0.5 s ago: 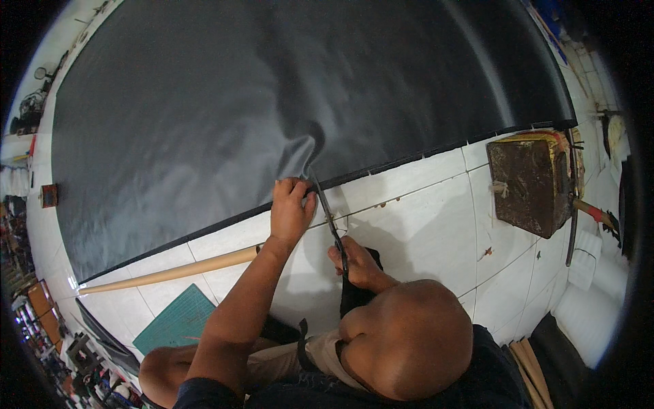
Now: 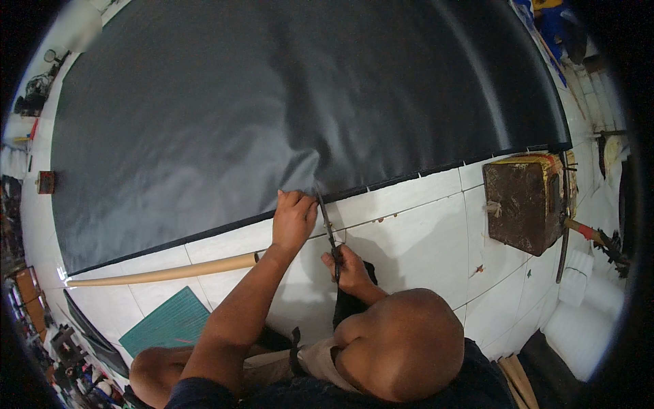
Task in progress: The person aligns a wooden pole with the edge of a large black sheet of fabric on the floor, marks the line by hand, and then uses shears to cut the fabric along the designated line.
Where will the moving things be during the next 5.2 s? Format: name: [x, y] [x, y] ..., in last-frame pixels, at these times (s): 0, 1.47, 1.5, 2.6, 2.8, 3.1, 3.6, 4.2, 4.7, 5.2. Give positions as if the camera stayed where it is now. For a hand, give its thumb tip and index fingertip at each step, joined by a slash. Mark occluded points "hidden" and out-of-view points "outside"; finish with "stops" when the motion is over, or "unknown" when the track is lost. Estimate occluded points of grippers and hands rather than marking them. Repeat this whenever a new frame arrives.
black-handled metal shears: [331, 237] [332, 219] [331, 219] [307, 157] [300, 133] [297, 118] [289, 72] [281, 47] [295, 64] [291, 64]
large black fabric sheet: [296, 97] [282, 79] [283, 79] [279, 59] [279, 59] [279, 59] [279, 59] [279, 59] [279, 59] [279, 65]
left hand: [314, 205]/[314, 200] [295, 195]/[288, 195] [296, 196]/[289, 196] [304, 229]/[304, 204] [305, 230]/[307, 204] [306, 233]/[306, 208] [310, 237]/[311, 211] [311, 242]/[310, 214] [305, 180]/[287, 157] [274, 170]/[264, 155]
right hand: [323, 257]/[333, 261] [334, 245]/[341, 257] [333, 245]/[340, 257] [300, 176]/[314, 193] [292, 145]/[307, 164] [291, 136]/[303, 156] [280, 82]/[292, 100] [271, 55]/[284, 73] [297, 69]/[301, 89] [295, 68]/[296, 93]

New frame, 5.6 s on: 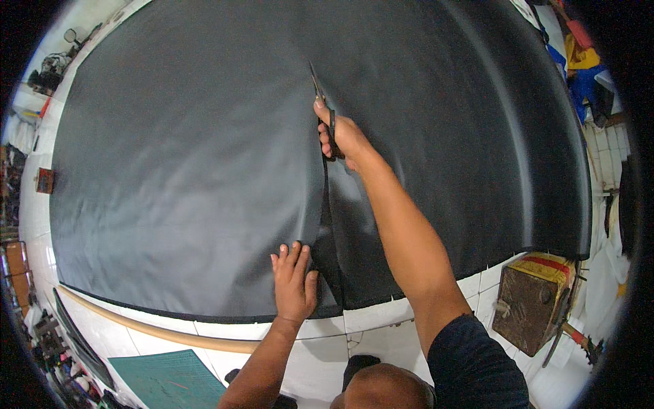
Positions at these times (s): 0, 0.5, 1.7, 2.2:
black-handled metal shears: [323, 105] [323, 95] [295, 28] [291, 2]
left hand: [313, 273]/[304, 248] [290, 169]/[268, 150] [294, 165]/[268, 141] [294, 176]/[268, 153]
right hand: [315, 104]/[320, 132] [311, 97]/[320, 123] [286, 31]/[297, 52] [280, 3]/[287, 18]

